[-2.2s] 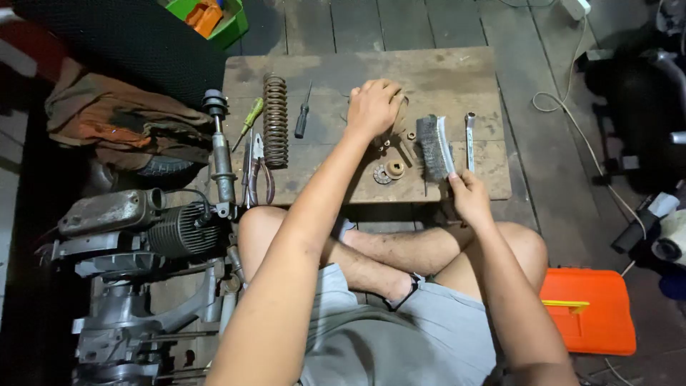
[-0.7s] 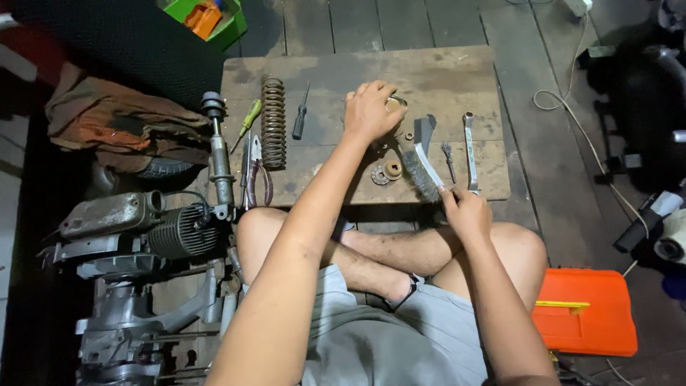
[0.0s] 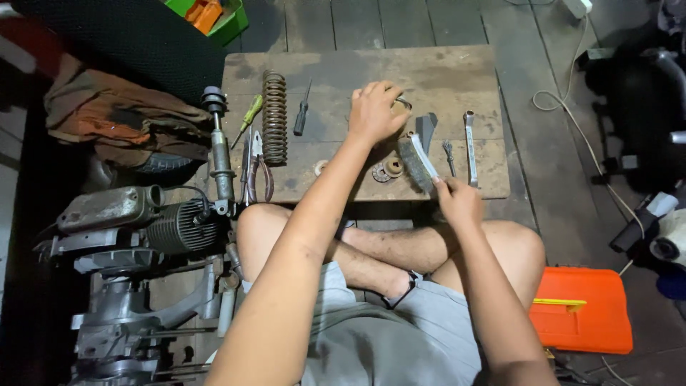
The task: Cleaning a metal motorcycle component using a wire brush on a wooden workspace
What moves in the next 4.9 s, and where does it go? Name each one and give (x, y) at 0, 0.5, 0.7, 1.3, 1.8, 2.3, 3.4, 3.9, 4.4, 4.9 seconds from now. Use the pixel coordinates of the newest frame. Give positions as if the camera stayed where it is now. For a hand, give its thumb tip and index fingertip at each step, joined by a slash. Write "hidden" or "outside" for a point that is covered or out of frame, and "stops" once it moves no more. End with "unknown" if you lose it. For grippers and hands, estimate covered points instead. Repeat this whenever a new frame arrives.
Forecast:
wire brush: (427, 174) (421, 171) (423, 173) (426, 180) (421, 173) (421, 174) (470, 165) (462, 162) (421, 172) (421, 170)
left hand: (407, 113)/(402, 93) (401, 115)/(398, 94) (399, 116)/(394, 93) (398, 116)/(392, 92) (393, 114)/(389, 90) (396, 117)/(391, 91) (396, 114)/(389, 88) stops
right hand: (436, 181)/(442, 187) (430, 179)/(436, 191) (435, 186)/(438, 196) (437, 190)/(440, 202) (431, 183)/(433, 197) (428, 183)/(429, 194) (455, 175)/(455, 173) (460, 178)/(457, 177) (429, 184)/(432, 182) (436, 189)/(427, 171)

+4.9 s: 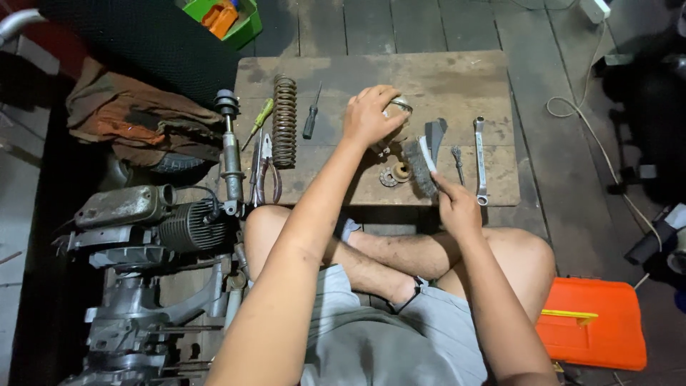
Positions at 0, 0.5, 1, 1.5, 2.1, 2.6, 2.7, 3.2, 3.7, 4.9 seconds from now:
wire brush: (428, 175) (428, 176) (430, 179) (439, 172) (430, 172) (427, 175) (424, 175) (428, 175) (426, 177) (445, 173)
right hand: (443, 194)/(433, 176) (441, 197)/(432, 179) (445, 199)/(436, 182) (451, 195)/(444, 176) (439, 193)/(434, 175) (439, 194)/(431, 178) (437, 194)/(429, 177) (441, 192)/(434, 179) (439, 196)/(431, 178) (454, 190)/(451, 175)

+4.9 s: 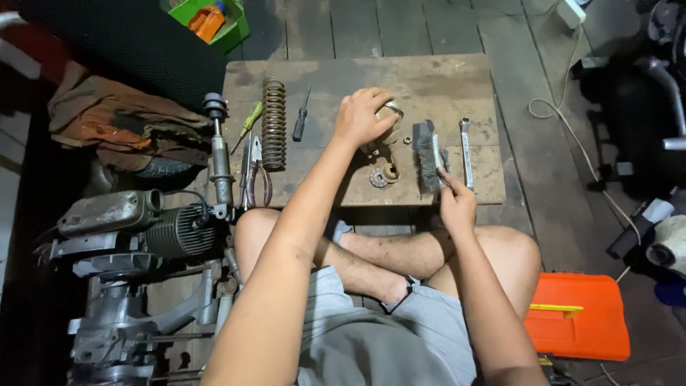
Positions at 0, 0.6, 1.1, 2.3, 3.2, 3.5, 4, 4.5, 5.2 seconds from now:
wire brush: (434, 172) (414, 174) (419, 171) (417, 171) (412, 174) (413, 174) (412, 176) (413, 173) (424, 168)
right hand: (443, 188)/(440, 173) (426, 190)/(419, 175) (429, 189)/(424, 174) (425, 187)/(423, 176) (422, 189)/(417, 177) (424, 191)/(417, 176) (423, 190)/(416, 177) (426, 190)/(417, 177) (432, 187)/(430, 176)

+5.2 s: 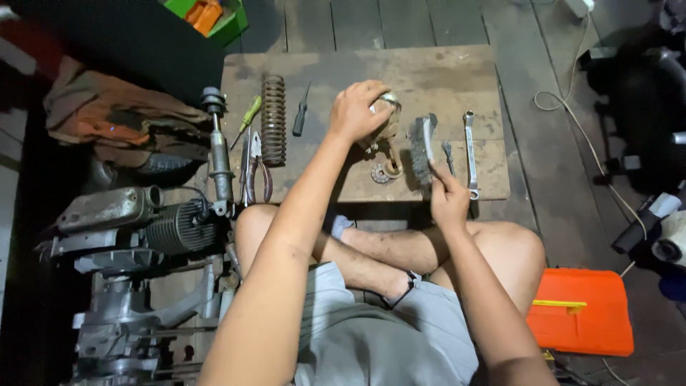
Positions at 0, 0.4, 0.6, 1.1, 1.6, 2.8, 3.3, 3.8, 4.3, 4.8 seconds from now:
wire brush: (427, 162) (417, 169) (422, 163) (425, 163) (421, 164) (414, 171) (416, 170) (418, 164) (425, 160) (418, 165)
right hand: (435, 182)/(433, 171) (427, 183)/(421, 170) (431, 182)/(428, 174) (433, 181)/(429, 166) (430, 182)/(428, 172) (422, 186)/(419, 175) (423, 185)/(421, 180) (426, 183)/(422, 170) (434, 180)/(431, 168) (425, 180)/(423, 172)

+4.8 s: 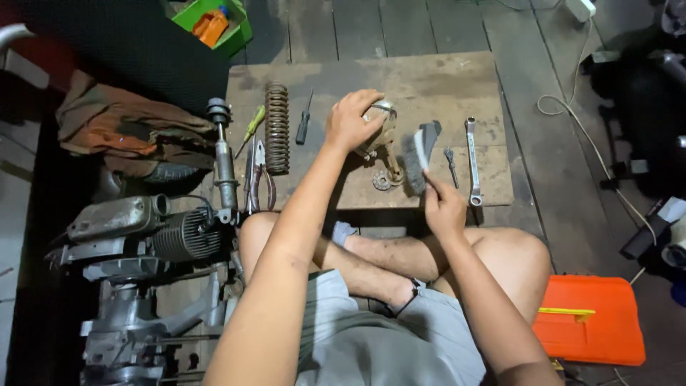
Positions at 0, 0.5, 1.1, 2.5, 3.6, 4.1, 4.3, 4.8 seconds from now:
wire brush: (419, 172) (422, 172) (423, 173) (420, 178) (410, 179) (441, 167) (412, 180) (414, 177)
left hand: (385, 118)/(383, 98) (383, 117)/(380, 98) (381, 116)/(380, 98) (382, 116)/(379, 96) (398, 120)/(396, 100) (398, 124)/(397, 102) (398, 124)/(398, 102) (393, 120)/(392, 99)
right hand: (427, 186)/(425, 178) (429, 188)/(428, 181) (429, 189)/(430, 180) (430, 193)/(426, 183) (425, 196)/(417, 185) (452, 187)/(448, 174) (427, 196)/(419, 185) (428, 193)/(420, 181)

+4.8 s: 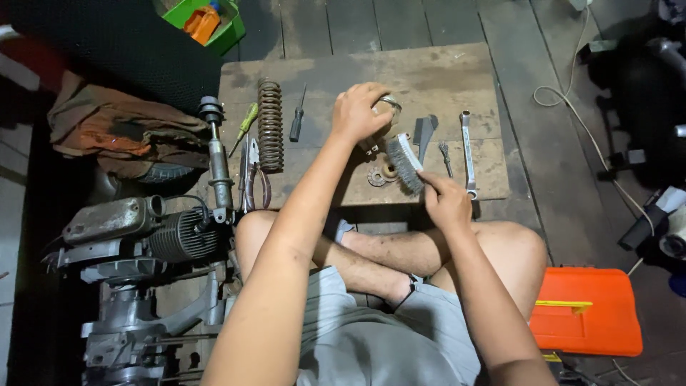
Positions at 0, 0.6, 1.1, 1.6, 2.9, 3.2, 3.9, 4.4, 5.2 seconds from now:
wire brush: (413, 172) (407, 175) (446, 161) (415, 171) (430, 163) (412, 172) (411, 172) (412, 172) (443, 167)
right hand: (427, 188)/(419, 176) (422, 191)/(415, 179) (459, 182)/(453, 167) (431, 186)/(422, 176) (443, 181)/(438, 169) (428, 187)/(421, 176) (427, 186)/(419, 175) (429, 187)/(421, 175) (451, 181)/(450, 170)

